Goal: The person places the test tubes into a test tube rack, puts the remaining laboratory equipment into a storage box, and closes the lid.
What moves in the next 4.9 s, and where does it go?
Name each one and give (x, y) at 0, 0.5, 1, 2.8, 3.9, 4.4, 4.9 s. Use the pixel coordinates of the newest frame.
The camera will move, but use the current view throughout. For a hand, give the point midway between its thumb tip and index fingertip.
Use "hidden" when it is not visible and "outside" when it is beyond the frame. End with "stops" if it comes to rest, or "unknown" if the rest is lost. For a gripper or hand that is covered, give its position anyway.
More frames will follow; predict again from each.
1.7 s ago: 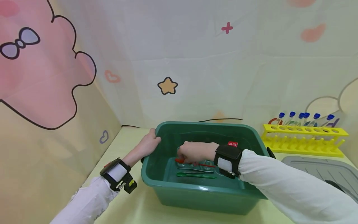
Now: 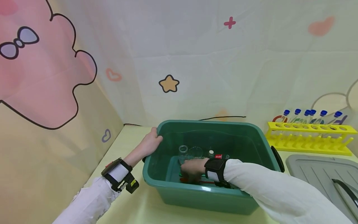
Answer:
red plastic spoon: (199, 182) (199, 184) (214, 188) stops
right hand: (191, 177) (193, 177) (191, 174) (276, 135) unknown

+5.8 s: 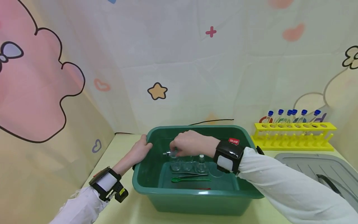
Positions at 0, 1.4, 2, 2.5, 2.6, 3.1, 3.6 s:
right hand: (178, 152) (181, 189) (181, 187) (181, 188) (181, 188) (181, 182) (191, 161)

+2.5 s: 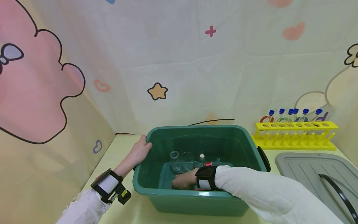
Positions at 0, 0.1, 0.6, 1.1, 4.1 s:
right hand: (182, 188) (182, 188) (181, 182) (191, 161) unknown

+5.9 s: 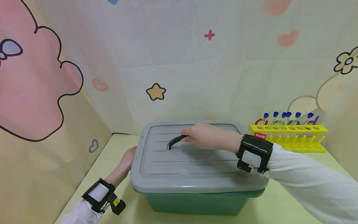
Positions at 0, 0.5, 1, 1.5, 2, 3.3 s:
right hand: (188, 141) (186, 145) (188, 141) (203, 136) (218, 132) (247, 152)

